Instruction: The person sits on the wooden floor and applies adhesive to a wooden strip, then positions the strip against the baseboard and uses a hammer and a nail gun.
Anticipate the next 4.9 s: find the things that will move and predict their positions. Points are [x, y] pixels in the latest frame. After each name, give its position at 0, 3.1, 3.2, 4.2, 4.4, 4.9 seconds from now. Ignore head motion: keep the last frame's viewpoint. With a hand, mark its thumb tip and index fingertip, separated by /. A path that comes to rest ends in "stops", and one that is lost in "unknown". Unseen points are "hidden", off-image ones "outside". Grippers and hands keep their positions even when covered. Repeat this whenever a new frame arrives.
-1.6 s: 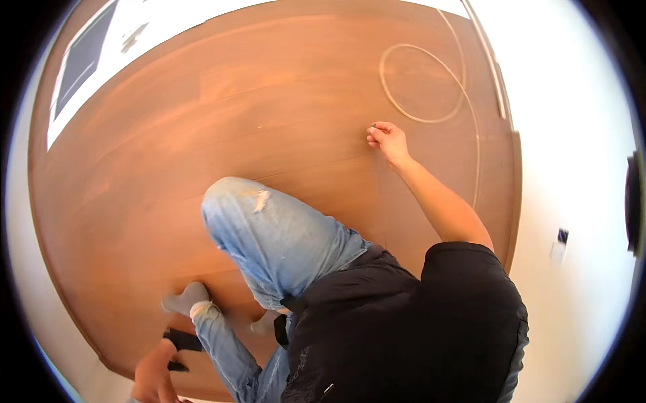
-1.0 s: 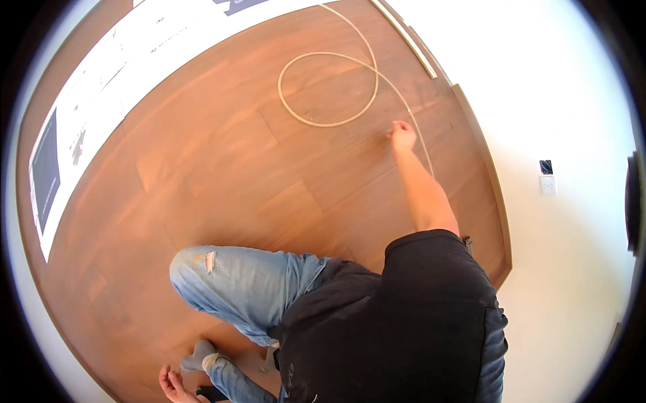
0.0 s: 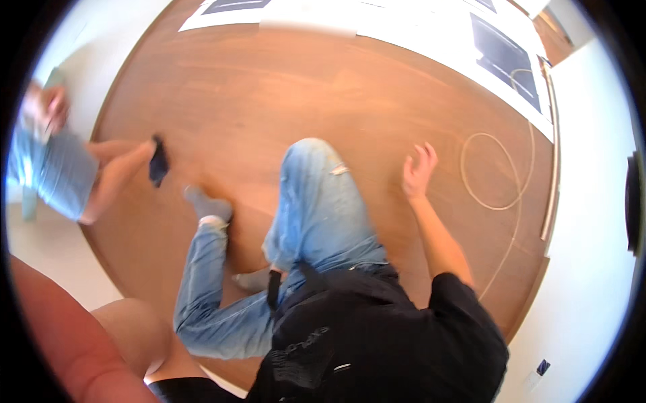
left hand: [132, 217]/[132, 183] [144, 382]/[122, 386] [144, 362]/[124, 361] [331, 145]/[332, 141] [332, 144]/[332, 140] [326, 149]/[326, 145]
right hand: [421, 150]/[429, 139] [428, 164]/[425, 158] [435, 164]/[432, 158] [407, 121]/[409, 120] [408, 110]/[410, 110] [377, 40]/[387, 49]

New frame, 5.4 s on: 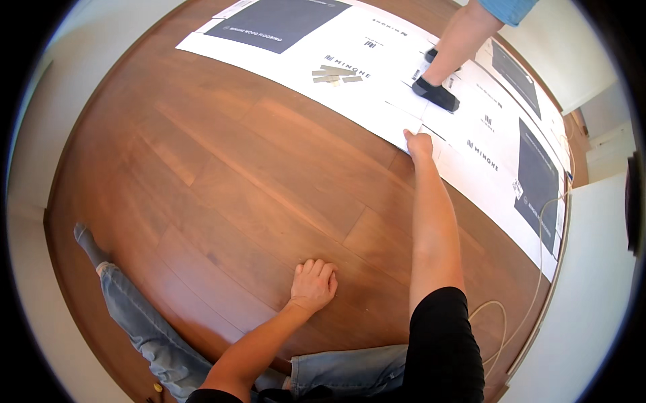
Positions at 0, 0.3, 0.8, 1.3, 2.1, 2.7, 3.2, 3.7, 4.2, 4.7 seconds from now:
large flattened white flooring carton: [414, 79] [428, 87] [431, 82] [458, 99] [469, 131] [476, 129] [472, 127] hidden hidden hidden
torn white and brown cardboard piece: hidden hidden hidden hidden [417, 219] [421, 229] [421, 235] [469, 272] [416, 245] [329, 331]
left hand: [334, 275]/[335, 270] [332, 276]/[334, 271] [333, 272]/[333, 268] [370, 255]/[370, 252] [408, 174]/[404, 169] [416, 174]/[414, 173] [412, 171]/[411, 168] [413, 165]/[409, 160] [177, 402]/[171, 398] outside
right hand: [404, 131]/[413, 141] [404, 128]/[414, 135] [409, 122]/[412, 129] [405, 155]/[402, 161] [428, 196]/[432, 198] [424, 204]/[427, 199] [424, 219]/[431, 212] [469, 277]/[472, 260] [423, 253]/[437, 229] [357, 345]/[363, 326]

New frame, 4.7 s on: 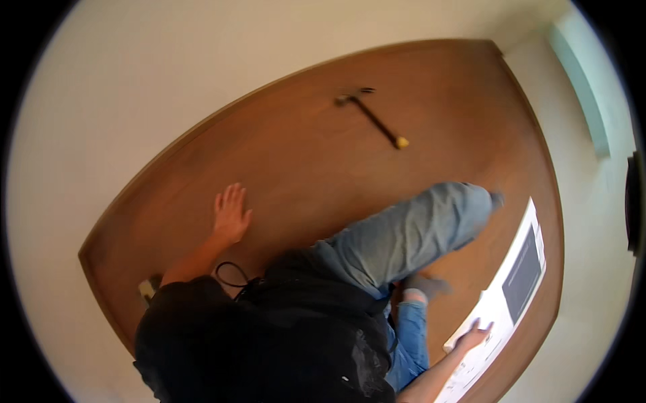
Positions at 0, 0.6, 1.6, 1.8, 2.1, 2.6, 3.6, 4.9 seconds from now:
torn white and brown cardboard piece: [487, 310] [407, 58] [246, 230] [244, 247] [250, 243] [252, 227] [267, 176] [267, 176]
small folded cardboard shim: hidden hidden hidden hidden hidden hidden [220, 196] [252, 204]
left hand: [249, 210]/[242, 188] [243, 218]/[235, 196] [230, 218]/[219, 222] [221, 221]/[228, 224] [233, 213]/[233, 225] [216, 191]/[221, 209] [210, 188]/[217, 184] [237, 192]/[238, 192]
right hand: [479, 319]/[493, 320] [430, 93]/[429, 81] [246, 218]/[246, 207] [233, 226]/[236, 218] [238, 228]/[249, 228] [239, 216]/[240, 202] [242, 196]/[238, 180] [248, 194]/[253, 201]

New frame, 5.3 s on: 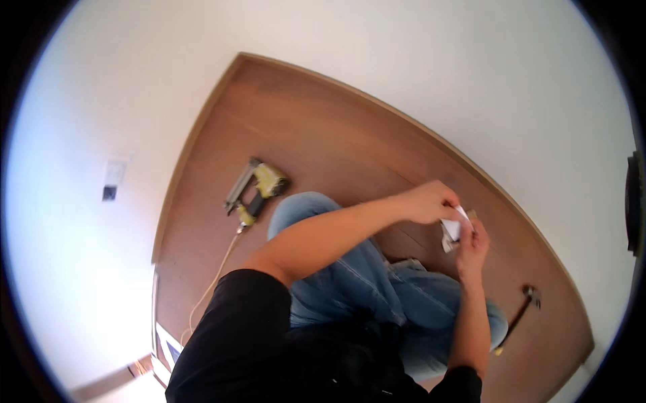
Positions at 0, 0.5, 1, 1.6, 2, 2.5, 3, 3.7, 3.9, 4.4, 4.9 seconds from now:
torn white and brown cardboard piece: [471, 217] [471, 217] [471, 217] [471, 217] [471, 217] [471, 217] [471, 217] [454, 234] [447, 212] [458, 179] [451, 135]
small folded cardboard shim: [453, 228] [447, 210] [462, 154] [449, 141] [448, 140] [447, 138] [445, 138] [443, 137] [443, 137] [443, 137] hidden
left hand: [457, 218]/[454, 214] [444, 205]/[442, 201] [420, 146]/[422, 129] [410, 138]/[418, 123] [409, 139]/[416, 123] [413, 138]/[418, 125] [413, 138]/[418, 126] [415, 130]/[411, 124] [451, 172]/[449, 168] [457, 166]/[456, 175] [431, 133]/[429, 129]
right hand: [464, 221]/[457, 224] [452, 217]/[454, 209] [469, 164]/[471, 160] [456, 150]/[458, 143] [457, 148]/[460, 145] [458, 148]/[458, 143] [447, 156]/[452, 143] [459, 225]/[473, 217] [459, 210]/[466, 208] [459, 198]/[461, 176] [456, 146]/[460, 140]

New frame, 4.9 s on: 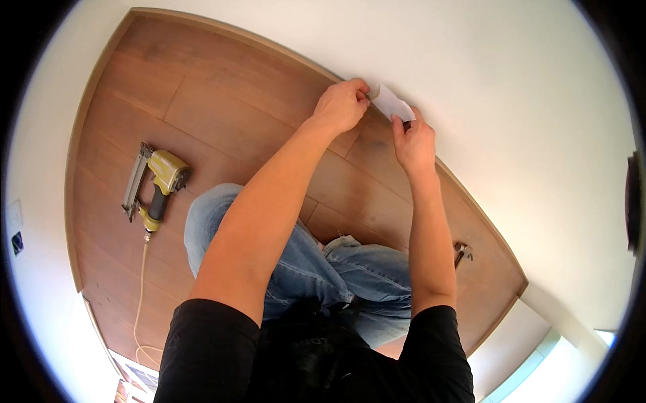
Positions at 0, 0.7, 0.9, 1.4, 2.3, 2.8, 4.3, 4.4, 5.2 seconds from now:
torn white and brown cardboard piece: [392, 105] [386, 100] [387, 98] [384, 99] [396, 108] [369, 213] stops
left hand: [366, 100]/[363, 93] [364, 93]/[364, 93] [365, 93]/[365, 93] [362, 96]/[363, 95] [354, 92]/[355, 89] [332, 73]/[327, 84] [344, 104]/[355, 93] stops
right hand: [396, 117]/[400, 109] [397, 113]/[402, 109] [398, 111]/[404, 107] [394, 113]/[399, 115] [407, 119]/[412, 118] [419, 177]/[416, 182] [400, 149]/[411, 138] [403, 149]/[413, 138] [401, 153]/[408, 143]

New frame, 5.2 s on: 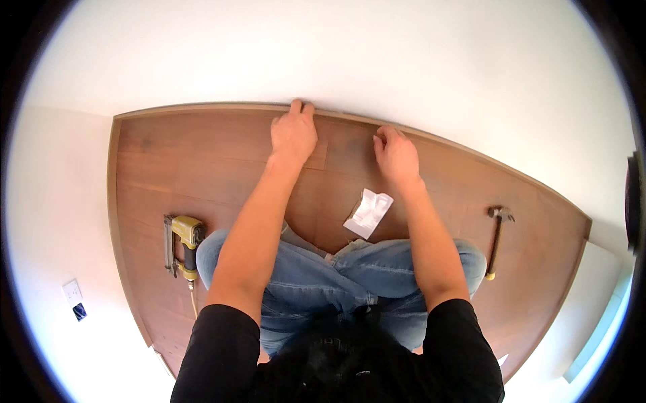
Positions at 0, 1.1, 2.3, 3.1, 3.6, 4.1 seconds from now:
torn white and brown cardboard piece: [368, 213] [378, 258] [405, 302] [403, 259] [327, 243] [317, 210]
left hand: [305, 123]/[306, 111] [367, 273]/[365, 241] [405, 339]/[420, 311] [412, 282]/[411, 260] [321, 247]/[319, 246] [302, 199]/[298, 207]
right hand: [377, 141]/[381, 128] [371, 272]/[369, 255] [416, 321]/[415, 308] [444, 273]/[447, 257] [346, 250]/[342, 247] [306, 218]/[314, 226]

